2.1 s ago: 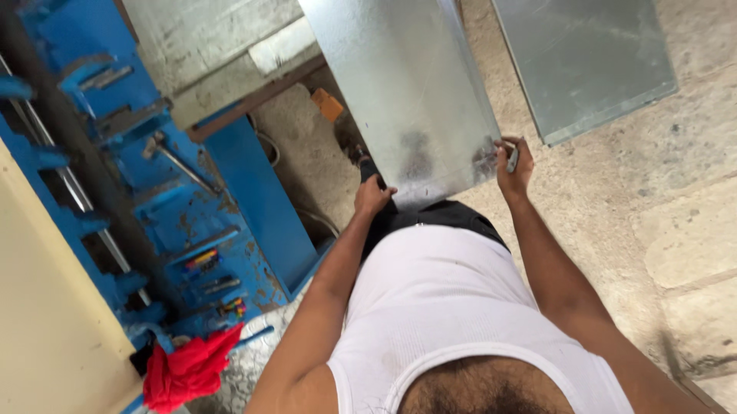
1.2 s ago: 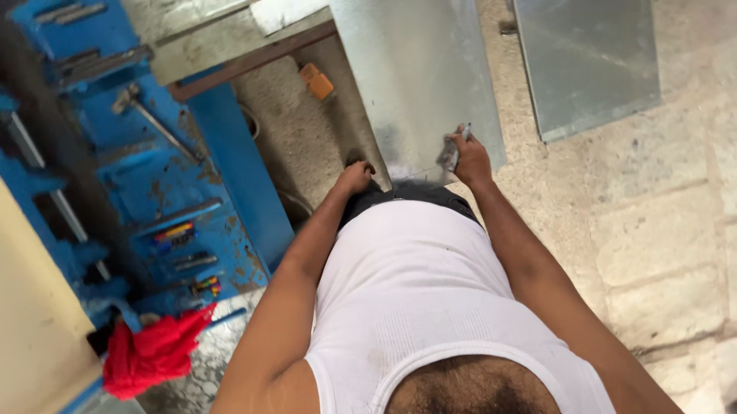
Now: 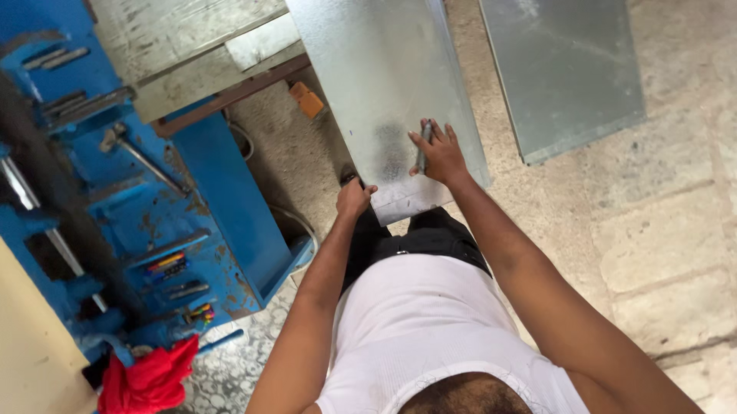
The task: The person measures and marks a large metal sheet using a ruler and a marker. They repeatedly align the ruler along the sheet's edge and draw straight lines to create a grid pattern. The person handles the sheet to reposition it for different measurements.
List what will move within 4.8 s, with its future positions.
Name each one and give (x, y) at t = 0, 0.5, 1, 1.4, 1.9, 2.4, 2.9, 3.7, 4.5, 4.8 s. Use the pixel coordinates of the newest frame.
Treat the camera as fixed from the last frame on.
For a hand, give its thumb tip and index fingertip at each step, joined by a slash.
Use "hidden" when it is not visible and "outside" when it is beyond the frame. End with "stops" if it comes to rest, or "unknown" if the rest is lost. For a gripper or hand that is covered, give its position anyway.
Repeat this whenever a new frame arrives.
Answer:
grey marker pen: (424, 147) (419, 127) (417, 141) (419, 146) (463, 172) (506, 156) (492, 143) (515, 150) (531, 185) (572, 160)
small tape measure: (360, 185) (355, 188) (352, 195) (355, 197) (350, 198) (350, 192) (355, 188) (349, 183) (472, 173) (481, 152)
galvanized metal sheet with printed logo: (380, 80) (393, 101) (397, 108) (398, 111) (381, 113) (371, 79) (371, 68) (363, 69) (375, 44) (375, 44)
galvanized metal sheet: (561, 58) (561, 58) (561, 58) (561, 58) (561, 58) (561, 58) (561, 58) (561, 58) (561, 58) (578, 37)
left hand: (375, 187)/(361, 185) (369, 189)/(355, 181) (369, 196)/(355, 190) (369, 197)/(355, 190) (364, 199)/(355, 193) (366, 198)/(350, 184) (369, 202)/(348, 181) (358, 181)/(347, 170) (487, 162)/(494, 153) (498, 148)/(486, 138)
right hand: (408, 173)/(411, 133) (404, 132)/(408, 118) (406, 144)/(408, 131) (408, 151)/(408, 139) (451, 176)/(449, 162) (490, 152)/(492, 143) (479, 142)/(481, 130) (503, 143)/(511, 134) (519, 172)/(524, 166) (560, 154)/(569, 144)

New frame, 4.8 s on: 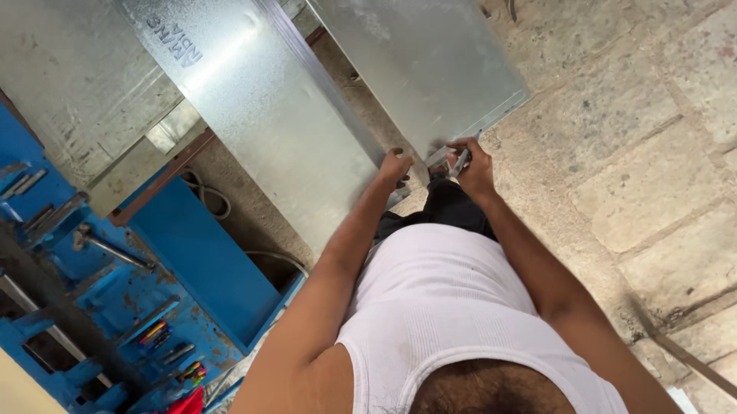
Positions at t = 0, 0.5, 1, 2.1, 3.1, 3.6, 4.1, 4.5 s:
grey marker pen: (462, 160) (465, 111) (492, 82) (451, 101) (449, 108) (446, 127) (424, 134) (406, 150)
small tape measure: (402, 168) (408, 144) (404, 147) (408, 170) (390, 168) (390, 176) (361, 176) (340, 184)
galvanized metal sheet: (417, 55) (427, 40) (427, 49) (418, 42) (380, 15) (388, 33) (351, 7) (333, 42)
left hand: (413, 161)/(404, 154) (427, 144)/(409, 145) (417, 143)/(403, 142) (419, 160)/(403, 157) (406, 168)/(395, 164) (404, 177)/(399, 176) (377, 176)/(368, 174) (355, 184)/(345, 181)
right hand: (449, 157)/(454, 146) (451, 121)/(452, 108) (473, 83)/(482, 67) (439, 100)/(442, 80) (442, 116)/(441, 101) (438, 134)/(434, 120) (427, 147)/(411, 118) (411, 164)/(391, 145)

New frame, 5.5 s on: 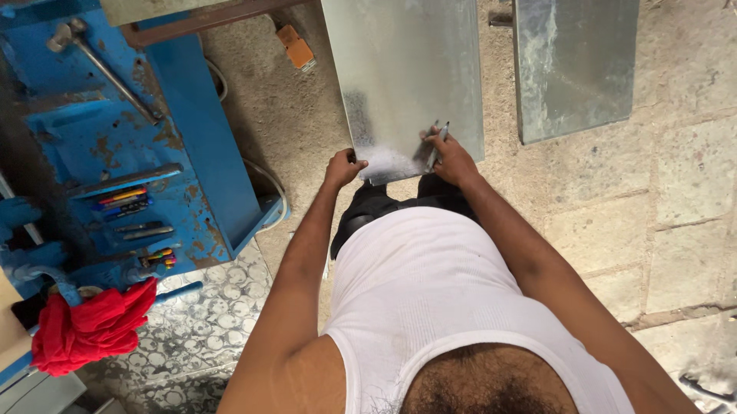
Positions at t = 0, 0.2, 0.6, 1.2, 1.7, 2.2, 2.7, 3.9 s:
grey marker pen: (438, 147) (439, 148) (435, 146) (429, 123) (427, 103) (477, 50) (469, 59) (351, 77)
small tape measure: (351, 158) (352, 157) (338, 157) (370, 132) (351, 118) (326, 85) (326, 82) (318, 77)
left hand: (367, 164)/(356, 158) (367, 163)/(356, 158) (354, 162)/(343, 153) (392, 151)/(381, 87) (363, 128)/(366, 99) (332, 82)/(327, 78) (330, 75)/(327, 68) (324, 75)/(319, 69)
right hand: (433, 166)/(428, 139) (436, 163)/(430, 139) (429, 162)/(427, 140) (407, 130)/(417, 119) (409, 109)/(419, 95) (464, 46)/(471, 42) (462, 49)/(465, 49) (333, 74)/(338, 68)

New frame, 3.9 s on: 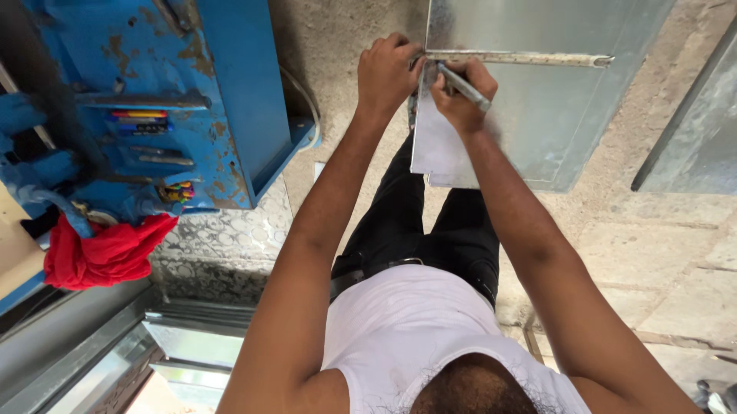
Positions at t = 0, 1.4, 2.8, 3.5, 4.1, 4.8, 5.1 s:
grey marker pen: (463, 86) (466, 87) (549, 201) outside outside outside (674, 191)
small tape measure: (415, 60) (415, 59) (427, 168) (524, 155) (613, 144) (597, 180) (521, 164)
galvanized metal sheet: (536, 58) (536, 58) (541, 28) outside outside stops
galvanized metal sheet with white stains: (702, 121) (702, 121) (702, 121) (720, 105) (700, 56) (730, 55) (668, 43)
left hand: (424, 60)/(420, 50) (423, 59)/(417, 50) (431, 178)/(421, 147) (508, 180)/(505, 152) (631, 152)/(612, 143) (624, 189)/(613, 156) (544, 175)/(530, 146)
right hand: (440, 72)/(450, 69) (441, 75)/(448, 73) (549, 180)/(549, 172) outside outside outside (664, 179)/(677, 178)

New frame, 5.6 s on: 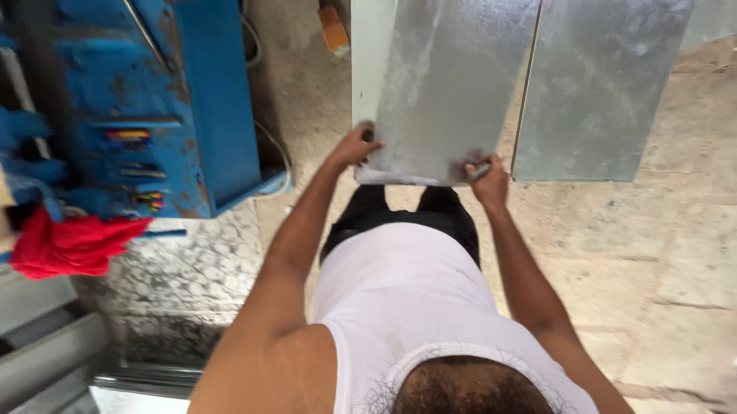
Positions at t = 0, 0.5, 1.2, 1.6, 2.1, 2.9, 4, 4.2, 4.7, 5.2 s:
grey marker pen: (483, 171) (456, 171) (438, 152) (419, 144) (499, 67) (487, 65) (371, 64) stops
small tape measure: (367, 136) (351, 146) (369, 150) (383, 152) (329, 69) (332, 57) stops
galvanized metal sheet with white stains: (451, 67) (424, 84) (411, 81) (419, 69) stops
left hand: (381, 145)/(371, 134) (365, 150)/(356, 140) (345, 142)/(330, 117) (394, 168)/(399, 109) (337, 69)/(331, 58) (341, 52)/(331, 47) stops
right hand: (466, 167)/(480, 164) (443, 166)/(457, 162) (424, 148)/(433, 143) (393, 144)/(401, 138) (481, 57)/(496, 57) (480, 45)/(489, 49) (353, 54)/(357, 50) (354, 55)/(357, 50) (355, 58)/(357, 56) (355, 58)/(356, 57)

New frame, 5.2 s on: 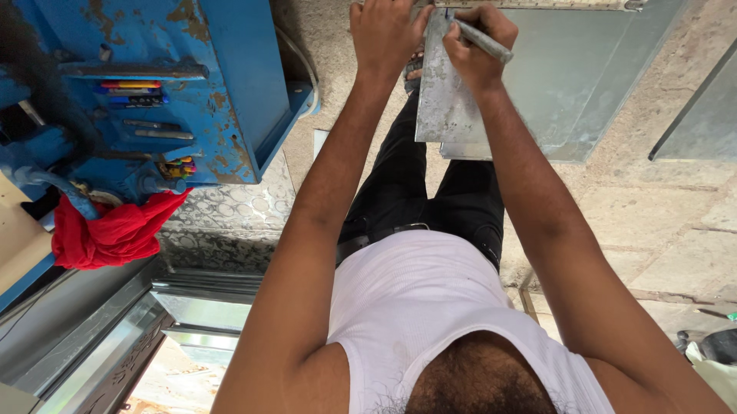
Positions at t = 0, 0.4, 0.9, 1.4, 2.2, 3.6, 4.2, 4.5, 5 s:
grey marker pen: (481, 40) (491, 44) (534, 143) (595, 143) (588, 126) (668, 131) outside outside outside
small tape measure: (418, 10) (419, 8) (396, 40) (427, 118) (427, 105) (432, 126) (561, 114) (627, 107) (614, 121)
galvanized metal sheet with white stains: (544, 51) (544, 51) (544, 51) outside outside outside outside stops
galvanized metal sheet: (708, 106) (708, 106) (708, 106) (708, 106) (708, 106) (708, 106) outside outside outside
left hand: (430, 7)/outside (433, 9)/outside (422, 39)/outside (441, 120)/(431, 110) (446, 106)/(428, 97) (446, 133)/(437, 115) (599, 125)/(605, 96) (646, 116)/(630, 105) (636, 127)/(619, 110)
right hand: (456, 20)/(459, 21) (463, 30)/(468, 32) (516, 121)/(519, 114) (584, 133)/(608, 118) (566, 125)/(591, 104) (668, 115)/(678, 117) outside outside outside

